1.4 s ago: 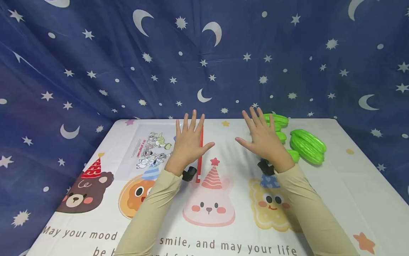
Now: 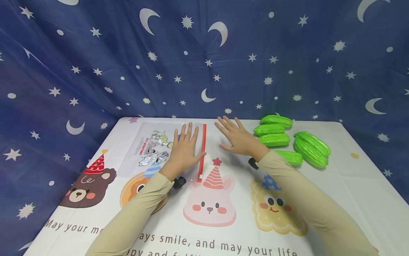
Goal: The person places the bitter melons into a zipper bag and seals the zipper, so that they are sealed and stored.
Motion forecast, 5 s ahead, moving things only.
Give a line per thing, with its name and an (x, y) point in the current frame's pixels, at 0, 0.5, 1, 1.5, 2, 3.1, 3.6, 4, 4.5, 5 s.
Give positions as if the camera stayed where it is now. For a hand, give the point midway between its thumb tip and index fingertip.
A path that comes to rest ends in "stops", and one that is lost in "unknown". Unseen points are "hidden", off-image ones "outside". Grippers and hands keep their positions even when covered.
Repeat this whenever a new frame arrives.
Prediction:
clear zipper bag with red zip: (165, 149) (165, 149) (165, 149) (168, 146) (169, 149) (176, 152) (179, 159) (179, 157) stops
left hand: (201, 139) (198, 149) unknown
right hand: (217, 134) (204, 139) (201, 143) (199, 144) (200, 139) (202, 133) (207, 126) (208, 127) (217, 126) (246, 131)

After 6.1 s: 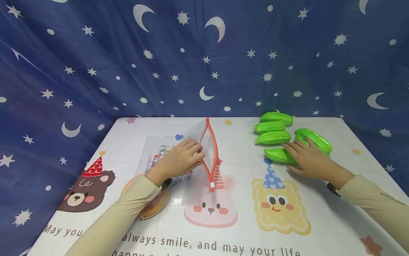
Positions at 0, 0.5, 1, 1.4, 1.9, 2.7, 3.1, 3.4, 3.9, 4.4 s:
green bitter melon: (282, 155) (282, 155) (282, 155) (280, 151) (268, 141) (233, 140) (226, 140) (223, 143) (220, 146) (216, 144)
left hand: (201, 159) (202, 159) (202, 159) (203, 158) (203, 158) (204, 158) (206, 158) (205, 156) (207, 157) (210, 158)
right hand: (284, 156) (286, 155) (287, 156) (287, 152) (273, 140) (239, 138) (228, 138) (225, 142) (226, 142) (219, 143)

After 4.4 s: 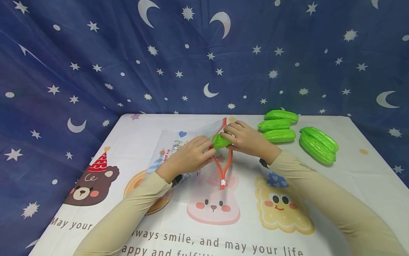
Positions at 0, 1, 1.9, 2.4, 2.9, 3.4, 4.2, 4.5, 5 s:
green bitter melon: (220, 142) (216, 145) (214, 150) stops
right hand: (223, 141) (224, 142) (252, 139) (276, 134) (284, 134) (285, 136) (285, 136) stops

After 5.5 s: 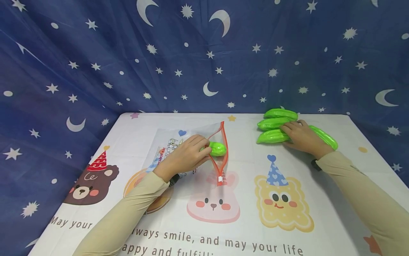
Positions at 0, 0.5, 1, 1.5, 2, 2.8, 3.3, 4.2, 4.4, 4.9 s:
green bitter melon: (275, 136) (277, 134) (269, 137) (257, 143) (249, 144) (243, 144) (239, 141) (230, 144) (229, 146) (220, 153)
right hand: (282, 136) (282, 135) (277, 136) (264, 141) (256, 142) (248, 143) (247, 140) (234, 143) (232, 145) (227, 147)

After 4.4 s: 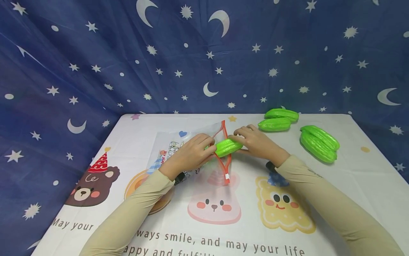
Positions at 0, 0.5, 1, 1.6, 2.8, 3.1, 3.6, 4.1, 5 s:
green bitter melon: (229, 146) (220, 154) (215, 155) (210, 159) (205, 160) stops
right hand: (232, 146) (227, 148) (228, 145) (223, 146) (257, 134) (267, 130) (281, 126) stops

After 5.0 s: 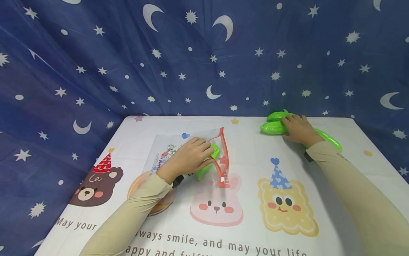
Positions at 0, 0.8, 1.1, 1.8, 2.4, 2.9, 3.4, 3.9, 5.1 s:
green bitter melon: (276, 128) (276, 129) (276, 130) (276, 129) (274, 129) (266, 134) (253, 140) (244, 145) (228, 150)
right hand: (281, 128) (284, 130) (284, 130) (286, 129) (284, 129) (276, 133) (262, 139) (251, 144) (234, 150)

